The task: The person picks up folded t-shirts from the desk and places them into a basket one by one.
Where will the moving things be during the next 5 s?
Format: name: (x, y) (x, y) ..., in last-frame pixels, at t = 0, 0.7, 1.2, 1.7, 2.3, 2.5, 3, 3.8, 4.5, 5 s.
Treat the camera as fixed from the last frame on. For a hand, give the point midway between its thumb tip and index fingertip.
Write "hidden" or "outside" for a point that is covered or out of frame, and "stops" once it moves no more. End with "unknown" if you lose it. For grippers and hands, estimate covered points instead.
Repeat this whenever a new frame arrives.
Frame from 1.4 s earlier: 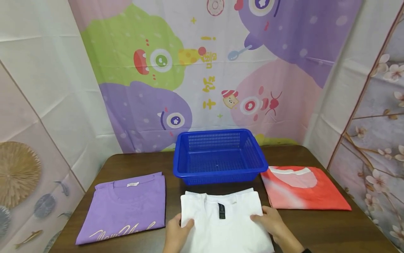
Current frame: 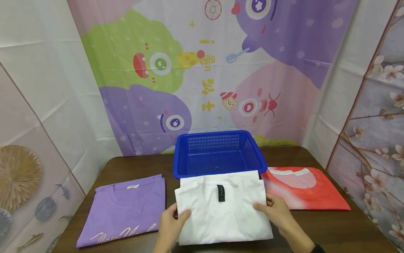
folded white t-shirt: (223, 209) (224, 192) (224, 177) (223, 167) (220, 156) (220, 152) (221, 145) (220, 155) (219, 158) (219, 159)
left hand: (188, 204) (187, 190) (188, 175) (187, 165) (183, 154) (183, 150) (184, 144) (187, 155) (189, 160) (190, 164)
right hand: (251, 196) (254, 179) (255, 167) (254, 160) (251, 149) (251, 145) (252, 137) (249, 150) (245, 157) (244, 159)

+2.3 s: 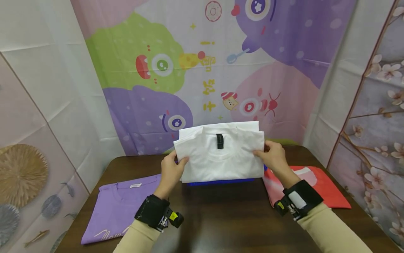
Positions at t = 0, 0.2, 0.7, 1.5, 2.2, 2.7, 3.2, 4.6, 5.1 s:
folded white t-shirt: (221, 155) (221, 151) (221, 144) (221, 154) (220, 157) (219, 158) (219, 158) (217, 162) (217, 162)
left hand: (185, 153) (184, 149) (185, 144) (189, 154) (190, 159) (191, 163) (194, 166) (196, 164) (196, 162)
right hand: (251, 148) (251, 144) (252, 136) (249, 149) (246, 156) (245, 158) (240, 161) stops

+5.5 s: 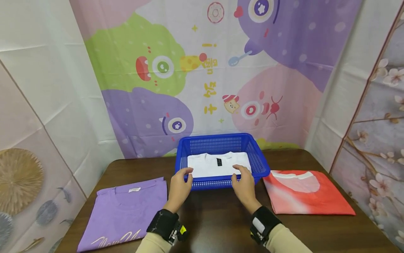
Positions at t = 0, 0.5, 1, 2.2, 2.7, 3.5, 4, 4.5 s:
folded purple t-shirt: (128, 213) (128, 213) (128, 213) (131, 214) (142, 227) (152, 234) (171, 236) (194, 237)
left hand: (190, 170) (150, 192) unknown
right hand: (230, 168) (196, 194) (170, 220) (162, 222) (177, 238) (185, 237) (206, 241) (231, 244)

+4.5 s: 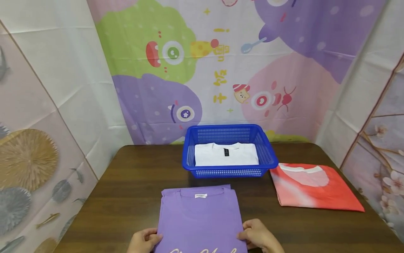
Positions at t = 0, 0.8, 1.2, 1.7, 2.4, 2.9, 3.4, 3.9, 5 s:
folded purple t-shirt: (200, 223) (208, 224) (209, 224) (215, 223) (217, 222) (217, 220) (218, 217) (218, 213) (223, 196)
left hand: (161, 229) (173, 214) (174, 204) (182, 205) (185, 205) (184, 203) (185, 199) (185, 196) (189, 181)
right hand: (235, 232) (236, 210) (235, 205) (240, 204) (240, 202) (241, 200) (242, 197) (243, 194) (251, 179)

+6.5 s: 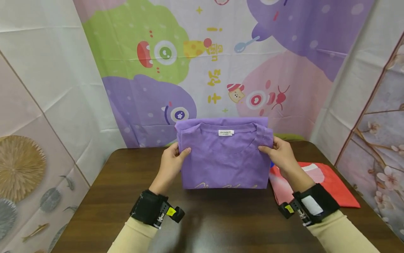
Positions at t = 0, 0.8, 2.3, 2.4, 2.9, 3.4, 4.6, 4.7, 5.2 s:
folded purple t-shirt: (225, 155) (227, 141) (228, 144) (228, 145) (227, 149) (227, 150) (223, 149) (222, 152) (222, 152)
left hand: (189, 146) (191, 133) (194, 142) (194, 143) (194, 150) (195, 152) (197, 154) stops
right hand: (255, 141) (257, 128) (254, 136) (254, 138) (253, 145) (253, 147) (247, 153) stops

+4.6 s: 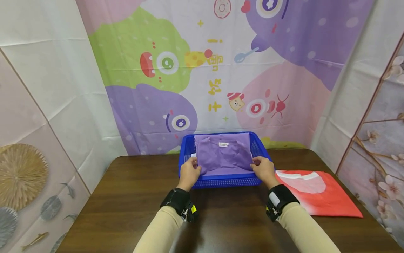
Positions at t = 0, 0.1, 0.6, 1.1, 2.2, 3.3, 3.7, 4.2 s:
left hand: (198, 161) (197, 161) (197, 162) (197, 168) (194, 164) (193, 161) (204, 170) (207, 170)
right hand: (248, 161) (248, 161) (248, 162) (248, 166) (252, 161) (252, 163) (232, 165) (229, 165)

